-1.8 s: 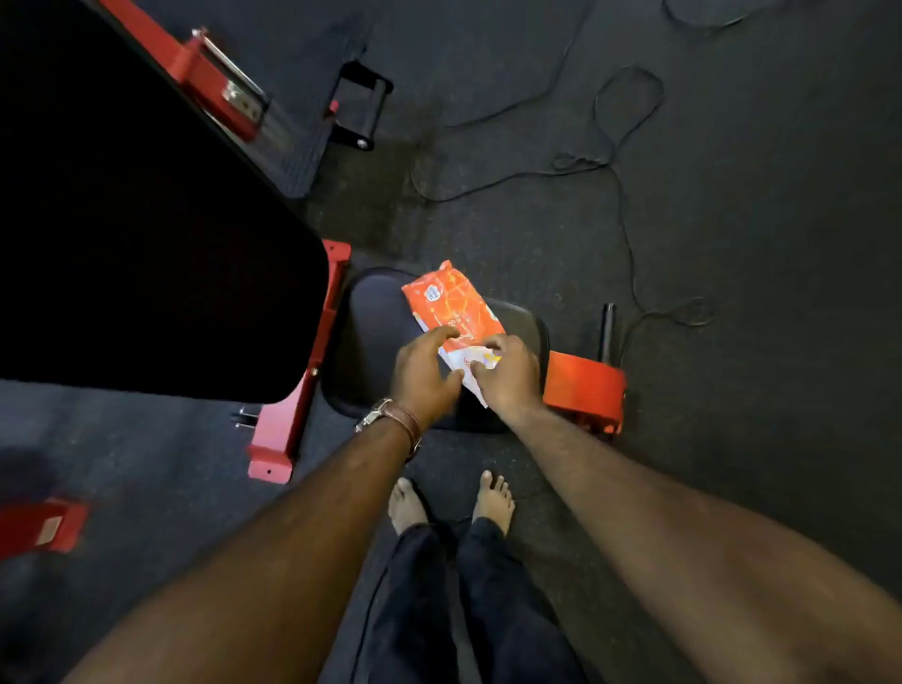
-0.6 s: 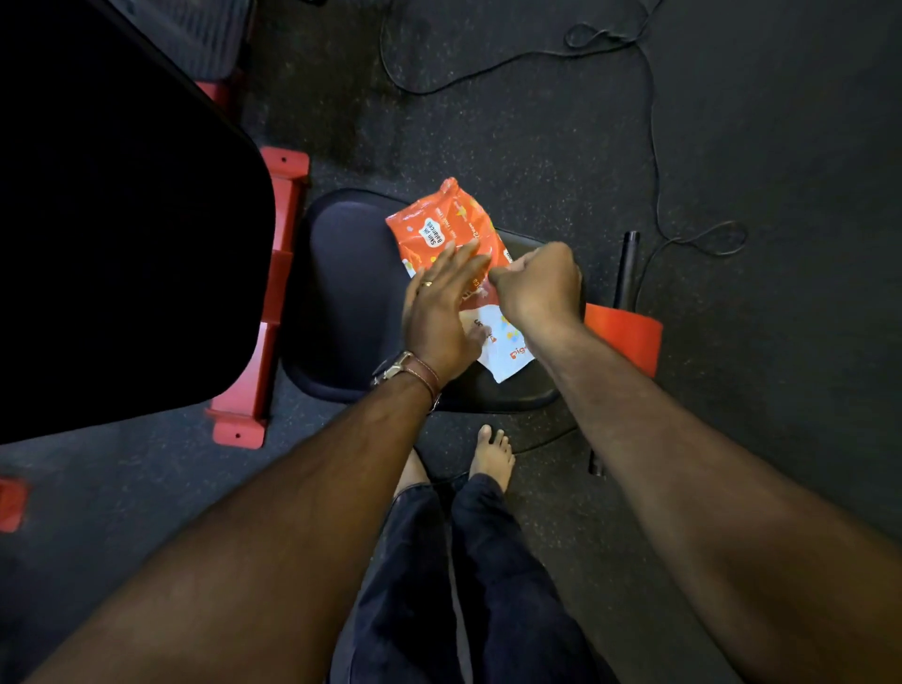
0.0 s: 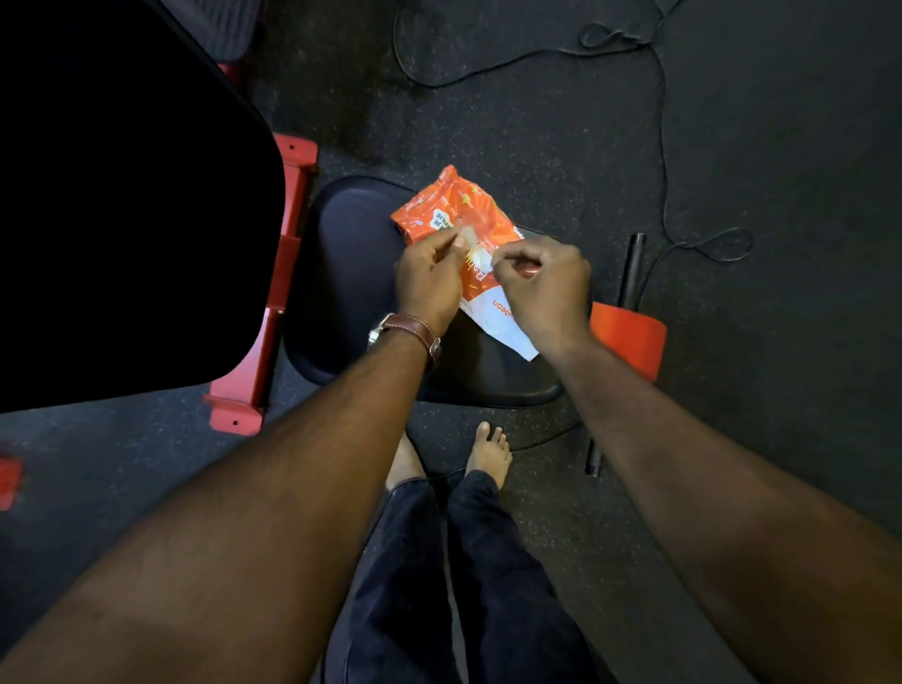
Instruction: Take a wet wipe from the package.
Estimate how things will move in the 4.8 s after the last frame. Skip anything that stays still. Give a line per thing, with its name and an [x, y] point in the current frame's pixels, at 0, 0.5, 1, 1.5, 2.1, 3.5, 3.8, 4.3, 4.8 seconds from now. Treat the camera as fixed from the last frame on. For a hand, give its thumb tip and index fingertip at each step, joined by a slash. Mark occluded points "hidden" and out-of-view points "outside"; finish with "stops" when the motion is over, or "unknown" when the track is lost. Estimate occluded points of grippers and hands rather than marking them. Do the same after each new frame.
left hand: [460, 244]/[461, 231] [468, 241]/[471, 232] [469, 239]/[471, 233] [468, 250]/[468, 234] [491, 276]/[486, 275] [477, 254]/[480, 243] [493, 270]/[490, 256] stops
right hand: [498, 263]/[490, 264] [494, 269]/[489, 268] [487, 254]/[486, 260] [506, 259]/[497, 266] [503, 269]/[498, 252] [507, 281]/[503, 268] [514, 269]/[506, 269] [505, 278]/[507, 266] [531, 293]/[539, 276]

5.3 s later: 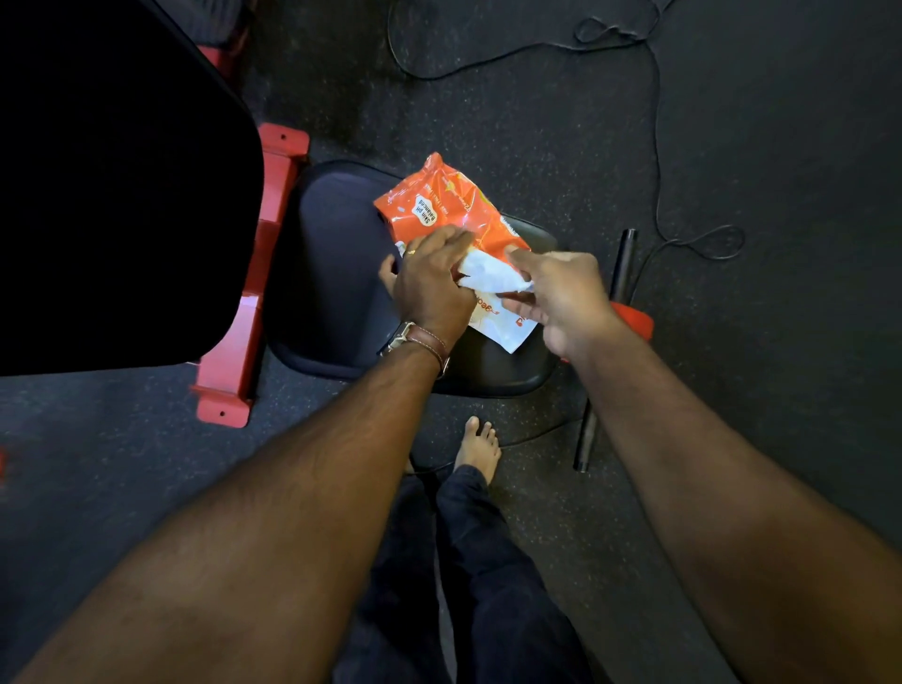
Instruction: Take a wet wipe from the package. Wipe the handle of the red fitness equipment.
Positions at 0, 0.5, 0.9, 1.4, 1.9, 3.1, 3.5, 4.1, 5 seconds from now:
white wet wipe: [493, 274] [505, 285] [539, 290] [513, 280] [529, 290] hidden hidden hidden hidden
left hand: [457, 285]/[471, 235] [475, 302]/[449, 208] [460, 310]/[475, 277] [478, 299]/[487, 292] [490, 267]/[500, 260] unknown
right hand: [500, 256]/[509, 266] [513, 279]/[530, 269] [569, 277]/[566, 254] [545, 285]/[540, 252] [556, 289]/[572, 262] unknown

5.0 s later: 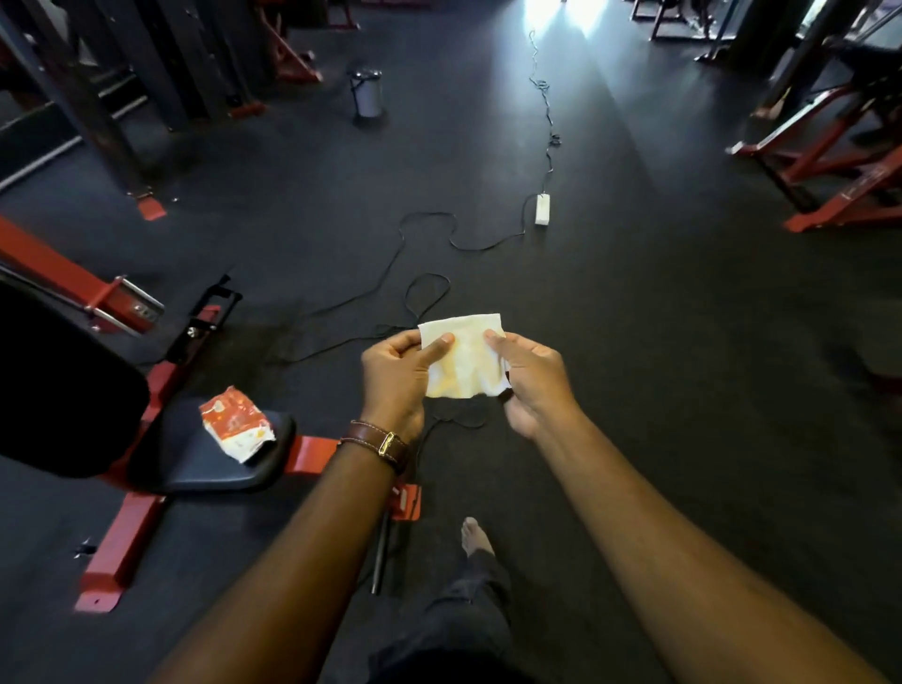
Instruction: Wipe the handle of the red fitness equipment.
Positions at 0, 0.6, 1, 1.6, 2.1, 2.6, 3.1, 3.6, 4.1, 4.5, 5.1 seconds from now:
white wet wipe: [464, 357] [495, 172] [478, 114] [384, 77] [301, 45] [220, 30] [91, 20] outside outside outside outside
left hand: [452, 337]/[446, 330] [487, 157]/[481, 158] [470, 107]/[466, 106] [374, 71]/[371, 72] [293, 43]/[292, 44] [209, 27]/[208, 29] [82, 19]/[82, 19] outside outside outside outside
right hand: [485, 332]/[483, 334] [506, 157]/[505, 158] [482, 101]/[482, 103] [383, 62]/[382, 67] [300, 36]/[299, 38] [213, 21]/[212, 22] [90, 14]/[85, 15] outside outside outside outside

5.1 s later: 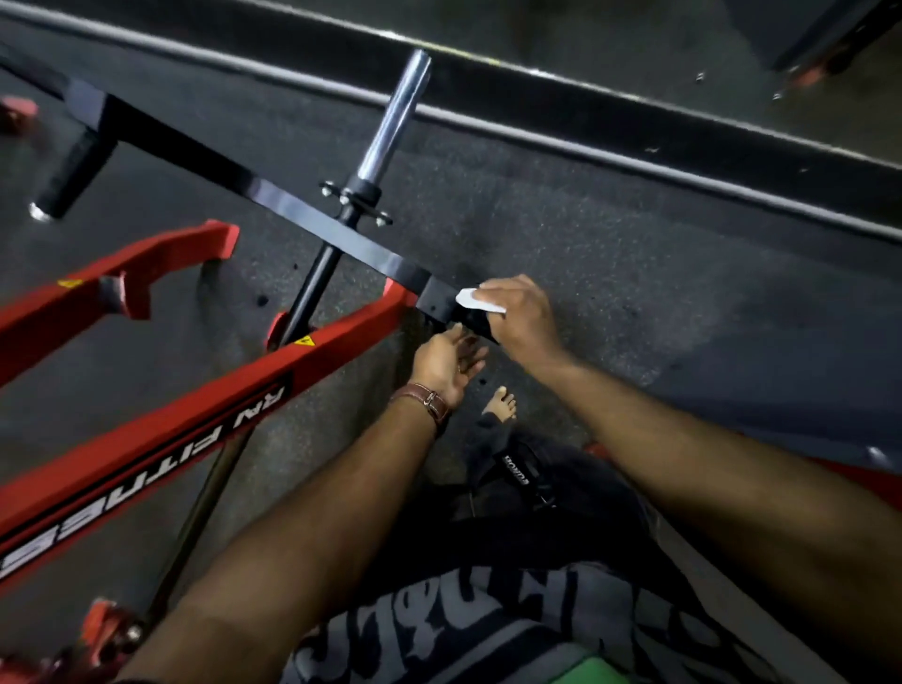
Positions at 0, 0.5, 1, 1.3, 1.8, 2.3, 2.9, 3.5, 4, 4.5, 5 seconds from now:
white wet wipe: [479, 300] [476, 321] [478, 324] [480, 307] [481, 323] [489, 314] [473, 325] [505, 338] [497, 318] [513, 339] [515, 343]
left hand: [461, 331]/[475, 331] [454, 330]/[471, 325] [454, 334]/[467, 331] [458, 350]/[455, 349] [442, 355]/[419, 341] [439, 357]/[422, 338] stops
right hand: [498, 309]/[482, 295] [498, 333]/[471, 318] [494, 330]/[468, 309] [474, 305]/[470, 306] [479, 319]/[462, 329] [500, 330]/[483, 319] [498, 333]/[471, 310] [521, 339]/[493, 319] [488, 310]/[482, 316] [507, 332]/[491, 348] [532, 349]/[513, 328]

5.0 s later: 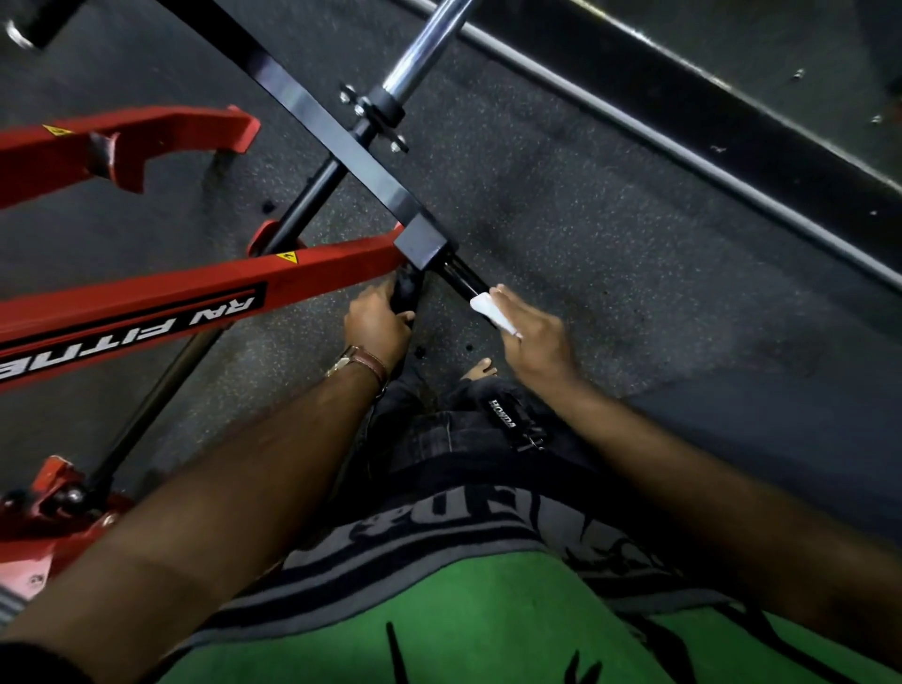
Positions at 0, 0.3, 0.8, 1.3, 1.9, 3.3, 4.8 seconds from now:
white wet wipe: [493, 312] [494, 320] [512, 313] [506, 321] [501, 331] [519, 346] [530, 347]
right hand: [509, 323]/[496, 295] [519, 328]/[485, 306] [512, 304]/[500, 288] [499, 315]/[483, 321] [519, 333]/[496, 301] [527, 345]/[515, 319] [538, 352]/[543, 334]

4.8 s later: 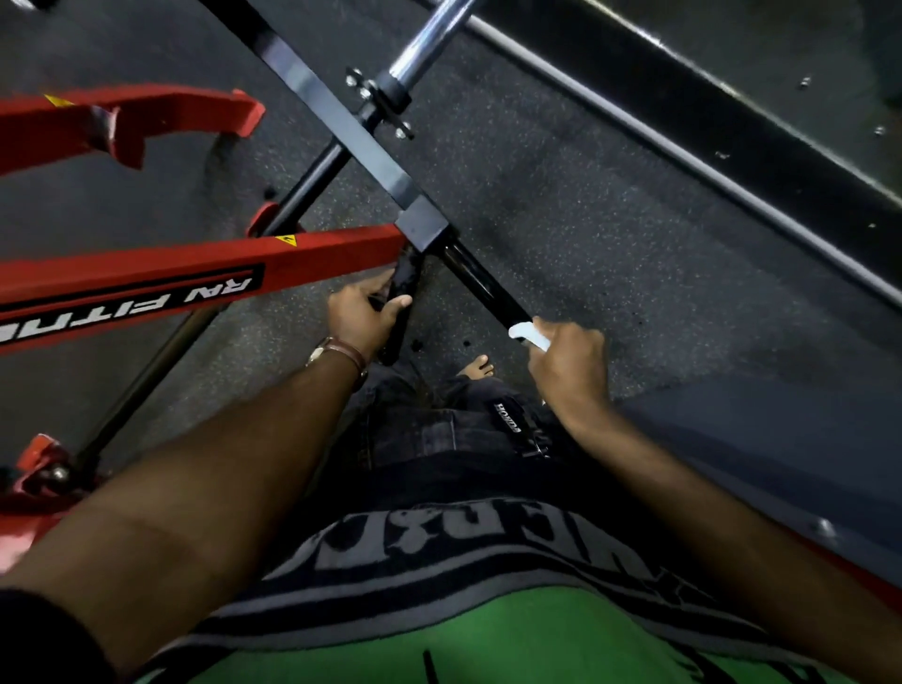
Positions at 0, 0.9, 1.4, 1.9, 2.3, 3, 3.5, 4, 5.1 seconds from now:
white wet wipe: [528, 336] [389, 290] [403, 300] [400, 284] [406, 287] [386, 262] [372, 309] [431, 293] [409, 294]
left hand: [407, 299]/[393, 278] [399, 341]/[388, 315] [397, 343]/[384, 318] [392, 341]/[387, 317] [392, 343]/[391, 320] [392, 342]/[396, 324] [390, 343]/[393, 329] [389, 342]/[394, 326] [383, 348]/[391, 335]
right hand: [536, 340]/[542, 323] [408, 299]/[394, 284] [419, 327]/[397, 308] [415, 275]/[402, 279] [417, 283]/[407, 282] [399, 284]/[389, 254] [379, 307]/[379, 298] [429, 283]/[422, 279] [409, 288]/[410, 283]

